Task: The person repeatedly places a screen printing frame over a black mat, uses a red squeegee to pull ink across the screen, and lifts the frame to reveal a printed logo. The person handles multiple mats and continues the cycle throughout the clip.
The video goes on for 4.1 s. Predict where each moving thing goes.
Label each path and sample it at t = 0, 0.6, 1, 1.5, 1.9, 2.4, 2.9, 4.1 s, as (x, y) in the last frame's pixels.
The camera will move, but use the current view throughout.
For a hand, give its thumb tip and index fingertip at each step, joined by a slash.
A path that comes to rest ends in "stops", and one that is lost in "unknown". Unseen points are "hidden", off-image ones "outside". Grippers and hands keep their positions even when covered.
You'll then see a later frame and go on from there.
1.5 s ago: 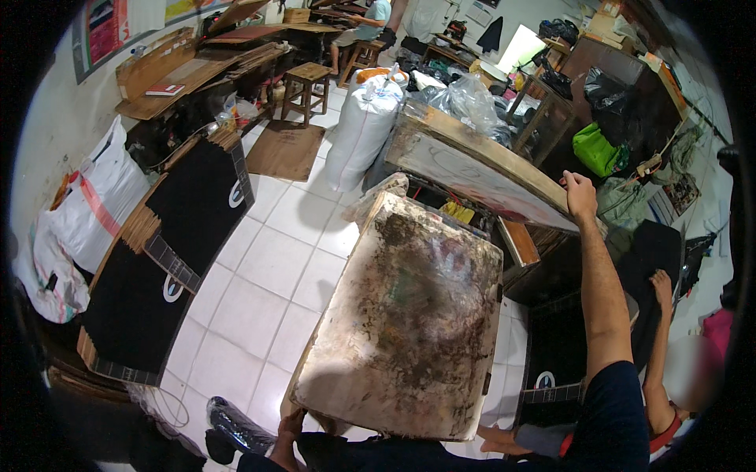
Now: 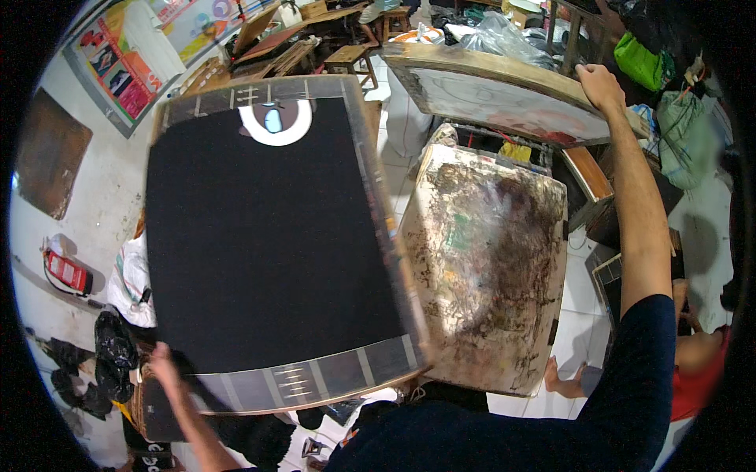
wooden screen printing frame: (508, 97) (500, 106) (506, 109) (509, 105) (500, 103) (492, 104) (511, 85) (501, 78)
board with black printed fabric: (278, 242) (411, 280) (471, 283) (474, 278) (474, 277) (473, 280) (496, 252) (497, 241)
left hand: (158, 340)/(166, 345) (303, 335)/(309, 344) (362, 313)/(353, 315) (374, 313)/(349, 308) (374, 312)/(349, 304) (369, 313)/(343, 304) (434, 258)/(417, 221) (510, 211)/(503, 177)
right hand: (578, 67)/(584, 73) (578, 81)/(582, 81) (576, 82)/(581, 80) (578, 70)/(582, 79) (577, 64)/(589, 74) (568, 49)/(590, 63) (573, 37)/(586, 54) (552, 17)/(554, 21)

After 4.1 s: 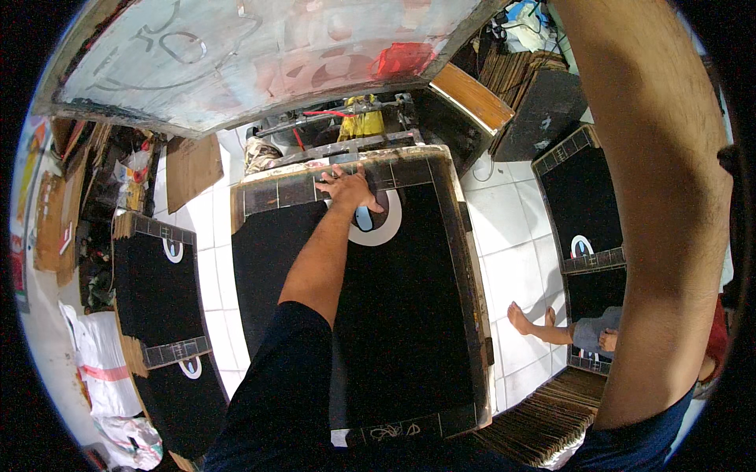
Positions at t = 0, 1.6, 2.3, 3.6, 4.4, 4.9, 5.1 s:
wooden screen printing frame: (260, 59) hidden (350, 266) (342, 261) (335, 270) (325, 280) (279, 289)
small squeegee: hidden hidden (400, 159) (414, 210) (400, 146) (393, 182) (393, 182)
board with black printed fabric: (366, 301) (367, 394) stops
left hand: (380, 210)/(357, 164) (405, 321)/(402, 319) (317, 367)/(307, 371) (345, 368)/(319, 349) (336, 372)/(321, 357) (339, 377)/(303, 357) (262, 351)/(207, 332)

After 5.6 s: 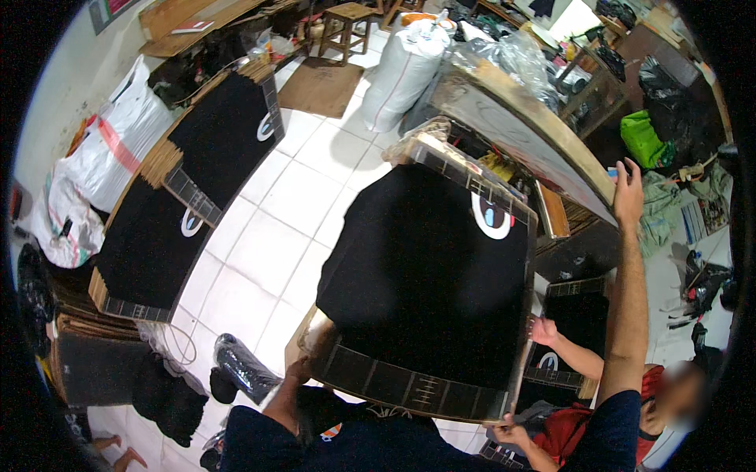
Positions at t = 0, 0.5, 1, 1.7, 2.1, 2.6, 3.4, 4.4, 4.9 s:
wooden screen printing frame: (526, 136) (528, 131) (531, 123) (534, 145) (539, 139) (536, 141) (451, 237) (443, 238) (445, 236)
small squeegee: (556, 198) (556, 198) (556, 198) (556, 198) (556, 198) (556, 198) (556, 198) (529, 214) (523, 228)
board with black printed fabric: hidden (296, 258) (167, 194) (426, 293) (431, 292) (434, 283) (433, 326) stops
left hand: (307, 367)/(308, 357) (240, 270)/(235, 271) (48, 298)/(54, 319) (306, 324)/(286, 311) (315, 320)/(290, 303) (321, 309)/(292, 290) (389, 287)/(375, 273) (390, 307)/(395, 274) (392, 303)/(399, 274)
right hand: (620, 163)/(625, 158) (617, 157)/(622, 152) (614, 145)/(617, 143) (614, 158)/(614, 159) (616, 154)/(616, 156) (611, 155)/(612, 155) (514, 240)/(522, 226) (513, 229)/(514, 217) (511, 245)/(513, 236)

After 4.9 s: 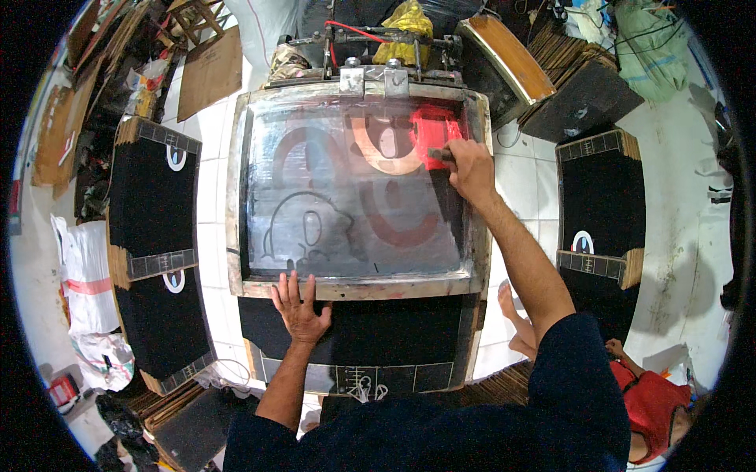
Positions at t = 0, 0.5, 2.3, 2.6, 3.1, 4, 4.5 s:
wooden screen printing frame: (357, 191) (355, 193) (383, 33) (386, 46) (361, 187) (354, 180) (357, 183)
small squeegee: (442, 155) (444, 144) hidden hidden (454, 98) stops
board with black printed fabric: (360, 330) (360, 330) (362, 287) (672, 259) stops
left hand: (328, 300)/(311, 275) (317, 302)/(314, 282) (253, 340)/(244, 328) (279, 323)/(278, 317) (268, 255)/(295, 240) (283, 272)/(298, 271) (302, 267)/(322, 276)
right hand: (454, 162)/(450, 150) (452, 148)/(451, 130) (559, 5)/(554, 16) (539, 11)/(538, 21) (483, 263)/(490, 246) (477, 266)/(468, 270) (492, 277)/(508, 235)

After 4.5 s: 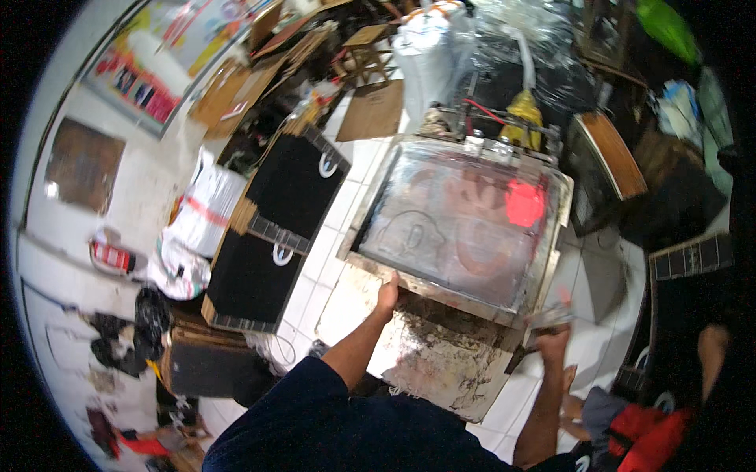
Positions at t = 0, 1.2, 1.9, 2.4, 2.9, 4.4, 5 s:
wooden screen printing frame: (458, 224) (418, 223) stops
stack of boards with black fabric: (298, 179) (298, 179) (298, 179) (298, 179) (298, 179) (297, 187) (333, 181)
left hand: (393, 270)/(405, 287) (316, 321)/(320, 314) (304, 319)/(308, 322) (283, 231)/(286, 234) (286, 213)/(287, 218) (256, 238)/(249, 248) (264, 217)/(268, 240)
right hand: (533, 323)/(559, 293) (394, 294)/(398, 282) (382, 290)/(390, 287) (353, 145)/(360, 143) (325, 139)/(316, 127) (327, 123)/(322, 127) (356, 104)/(349, 109)

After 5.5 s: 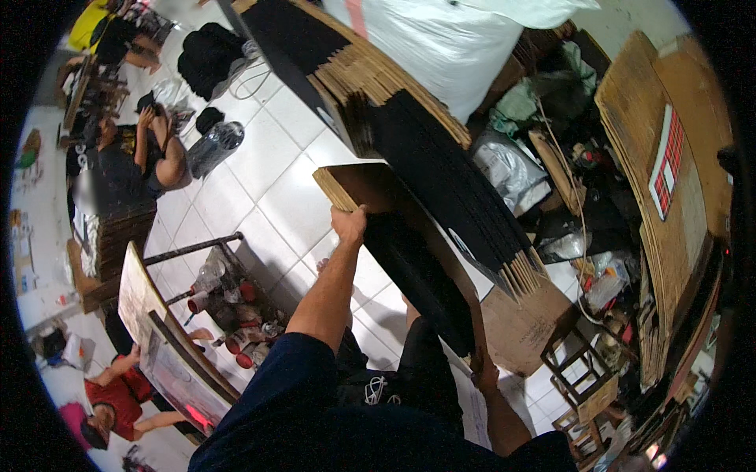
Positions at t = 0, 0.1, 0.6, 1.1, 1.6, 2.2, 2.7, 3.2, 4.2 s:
stack of boards with black fabric: (408, 265) (396, 270) (304, 263) (209, 226) (207, 235) (201, 251) stops
stack of boards with black fabric: (305, 59) (305, 59) (305, 59) (305, 59) (305, 59) (305, 59) (285, 56) (276, 55) (273, 67)
left hand: (365, 207)/(341, 205) (347, 219)/(328, 218) (245, 237)/(237, 242) (284, 300)/(296, 301) (310, 344)/(319, 343) (287, 315)/(290, 315) (230, 285)/(233, 287) (238, 211)/(242, 210) (266, 299)/(272, 301)
right hand: (472, 370)/(482, 347) (475, 367)/(483, 343) (437, 328)/(429, 297) (280, 288)/(279, 263) (269, 334)/(273, 306) (305, 216)/(319, 203) (350, 112)/(380, 115) (338, 136)/(379, 123) (341, 129)/(362, 102)

